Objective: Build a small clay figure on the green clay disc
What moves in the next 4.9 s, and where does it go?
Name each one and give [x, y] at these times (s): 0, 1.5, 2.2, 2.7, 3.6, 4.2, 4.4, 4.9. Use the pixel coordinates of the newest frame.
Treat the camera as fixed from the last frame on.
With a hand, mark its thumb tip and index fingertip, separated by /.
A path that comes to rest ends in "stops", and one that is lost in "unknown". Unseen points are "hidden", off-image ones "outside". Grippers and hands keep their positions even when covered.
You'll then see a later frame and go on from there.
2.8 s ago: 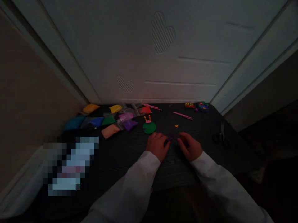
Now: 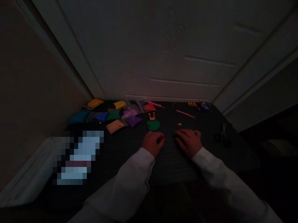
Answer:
left hand: [164, 139]/[165, 137] [162, 140]/[164, 138] [162, 141]/[164, 139] [163, 142]/[164, 139] [173, 136]/[171, 132] [172, 137]/[171, 135] stops
right hand: [178, 139]/[176, 132] [173, 141]/[175, 140] [174, 143]/[172, 141] [172, 145]/[171, 142] [180, 134]/[178, 131] [180, 135]/[179, 133] stops

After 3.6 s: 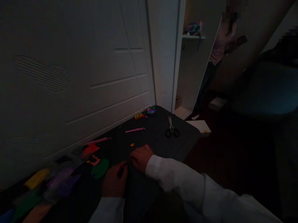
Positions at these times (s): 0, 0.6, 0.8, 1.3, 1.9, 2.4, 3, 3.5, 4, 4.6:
left hand: [127, 166]/[126, 161] [127, 168]/[127, 165] [128, 167]/[127, 165] [127, 168]/[127, 165] [127, 168]/[127, 165] [127, 168]/[127, 165] [127, 168]/[127, 165] [127, 168]/[125, 163] [125, 167]/[124, 163] [94, 189]/[95, 185]
right hand: [132, 160]/[130, 157] [132, 161]/[131, 158] [129, 163]/[131, 159] [127, 165]/[131, 160] [132, 156]/[129, 153] [129, 158]/[134, 154] [131, 155]/[134, 152] [136, 148]/[137, 147] [131, 160]/[132, 156] [124, 185]/[125, 175]

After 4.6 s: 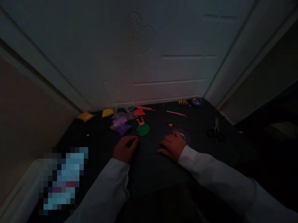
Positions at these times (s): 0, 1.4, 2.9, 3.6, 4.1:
right hand: [159, 152]/[160, 145] [170, 148]/[167, 138] [166, 132]/[164, 118] [164, 159]/[164, 148] [164, 171]/[158, 152]

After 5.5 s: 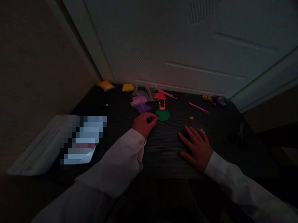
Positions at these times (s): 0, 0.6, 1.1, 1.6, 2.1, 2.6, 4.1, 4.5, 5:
clear plastic disc: [198, 131] [198, 131] [198, 131] [198, 131] [199, 131] [199, 131] [184, 131] [183, 132] [176, 137]
right hand: [181, 155]/[179, 136] [179, 158]/[176, 138] [180, 153]/[178, 135] [180, 155]/[177, 136] [183, 149]/[181, 132] [200, 136]/[201, 125] [182, 140]/[184, 130] [182, 141]/[183, 131] [180, 144]/[180, 133]

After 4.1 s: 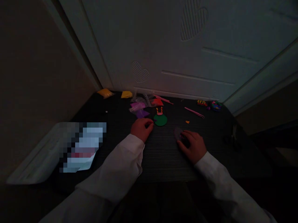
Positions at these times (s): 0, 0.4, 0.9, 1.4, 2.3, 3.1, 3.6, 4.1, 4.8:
clear plastic disc: [181, 135] [181, 136] [174, 141] [178, 135] [175, 137] [176, 136] [174, 138] [173, 138] [177, 135]
left hand: [153, 125]/[153, 123] [153, 125]/[153, 123] [153, 125]/[154, 123] [154, 125]/[154, 124] [154, 126]/[154, 125] [153, 126]/[154, 124] [153, 125]/[153, 124] [152, 124]/[153, 122] [162, 133]/[168, 130]
right hand: [180, 143]/[181, 134] [179, 144]/[180, 135] [178, 147]/[177, 137] [178, 146]/[178, 135] [176, 147]/[177, 136] [180, 145]/[179, 136] [177, 150]/[176, 140] [178, 148]/[178, 139] [179, 146]/[179, 137]

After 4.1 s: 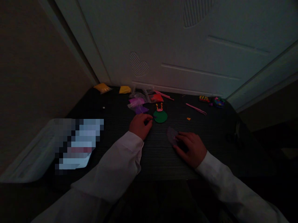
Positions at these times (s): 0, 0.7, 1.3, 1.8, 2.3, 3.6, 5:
clear plastic disc: [173, 136] [177, 133] [177, 133] [178, 133] [178, 134] [177, 134] [174, 130]
small purple clay piece: [173, 138] [178, 133] [179, 134] [180, 133] [180, 135] [180, 137] [172, 128]
left hand: [152, 121]/[153, 119] [162, 131]/[169, 128] [173, 137]/[179, 134] [176, 138]/[180, 135] [176, 139]/[181, 134] [169, 131]/[176, 126] [177, 132]/[176, 136]
right hand: [179, 146]/[178, 136] [180, 143]/[180, 134] [184, 146]/[181, 138] [185, 150]/[181, 138] [185, 150]/[181, 138] [180, 145]/[181, 134] [184, 131]/[180, 134]

